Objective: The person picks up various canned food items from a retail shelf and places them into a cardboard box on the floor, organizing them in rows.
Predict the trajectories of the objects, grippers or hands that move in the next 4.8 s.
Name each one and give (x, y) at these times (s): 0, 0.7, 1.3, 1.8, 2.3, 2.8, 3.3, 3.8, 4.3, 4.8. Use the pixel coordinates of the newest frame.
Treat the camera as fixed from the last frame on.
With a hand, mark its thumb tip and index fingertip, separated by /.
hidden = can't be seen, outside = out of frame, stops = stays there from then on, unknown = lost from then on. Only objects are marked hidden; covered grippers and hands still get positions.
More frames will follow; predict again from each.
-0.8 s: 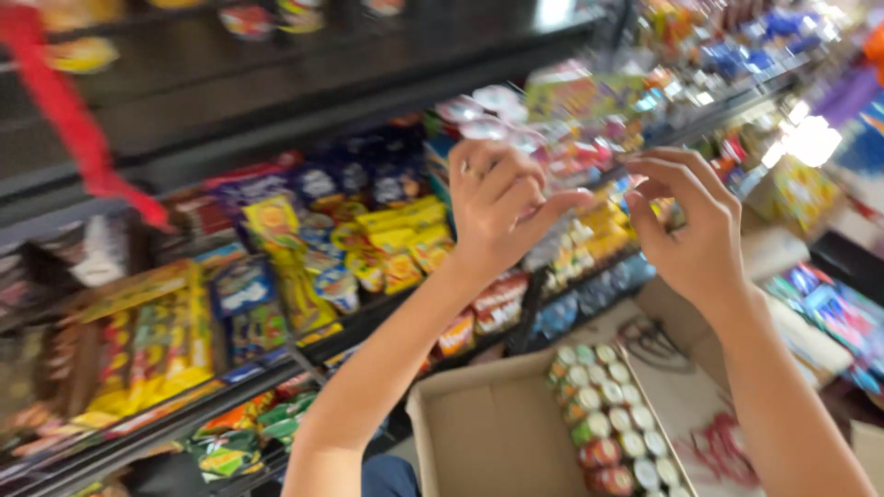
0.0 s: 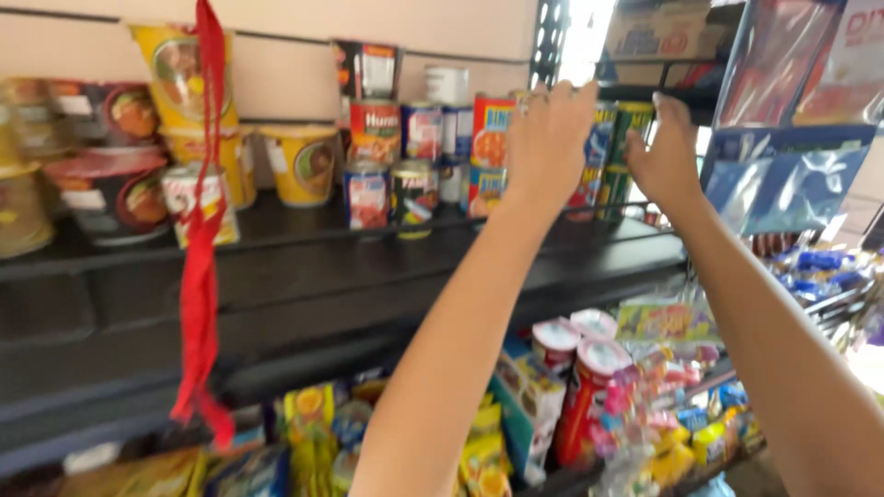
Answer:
green Mega sardines can with yellow top: (630, 131) (627, 139) (614, 150) (619, 143) (620, 140) (673, 331) outside outside outside outside
green Mega sardines can with yellow top: (613, 192) (613, 192) (613, 192) (602, 220) (636, 166) (712, 281) outside outside outside outside
left hand: (581, 115)/(591, 75) (578, 136)/(598, 108) (604, 195)/(592, 110) (606, 181)/(595, 111) (607, 152)/(593, 122) unknown
right hand: (635, 131)/(658, 90) (611, 139)/(649, 114) (626, 167)/(604, 139) (614, 208)/(614, 176) (624, 138)/(648, 127) (765, 231)/(774, 252) outside outside outside outside

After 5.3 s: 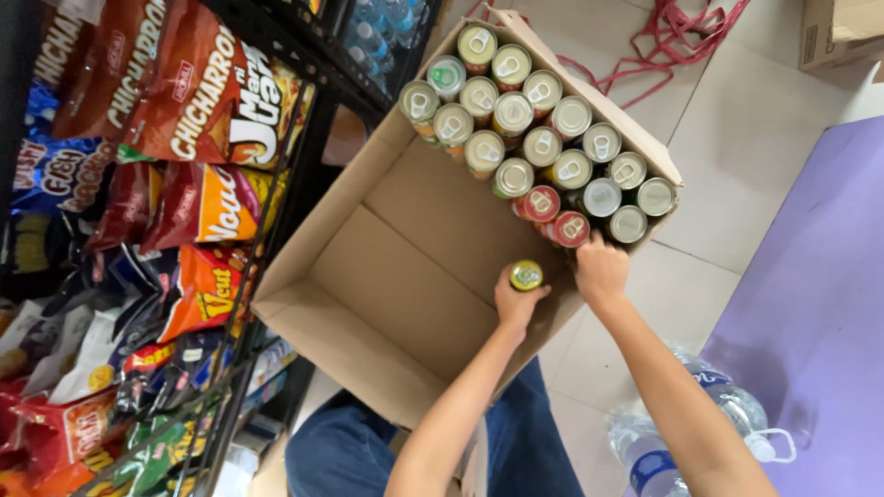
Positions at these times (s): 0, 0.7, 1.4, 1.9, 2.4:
green Mega sardines can with yellow top: (525, 277) (566, 269) (588, 250) (588, 247) (597, 246)
left hand: (547, 287)/(521, 265) (564, 281)/(555, 246) (564, 258)/(563, 237) (558, 250)/(559, 241) (537, 247)/(536, 240)
right hand: (580, 260)/(584, 250) (558, 283)/(574, 248) (578, 265)/(602, 227) (583, 264)/(602, 233) (607, 261)/(619, 238)

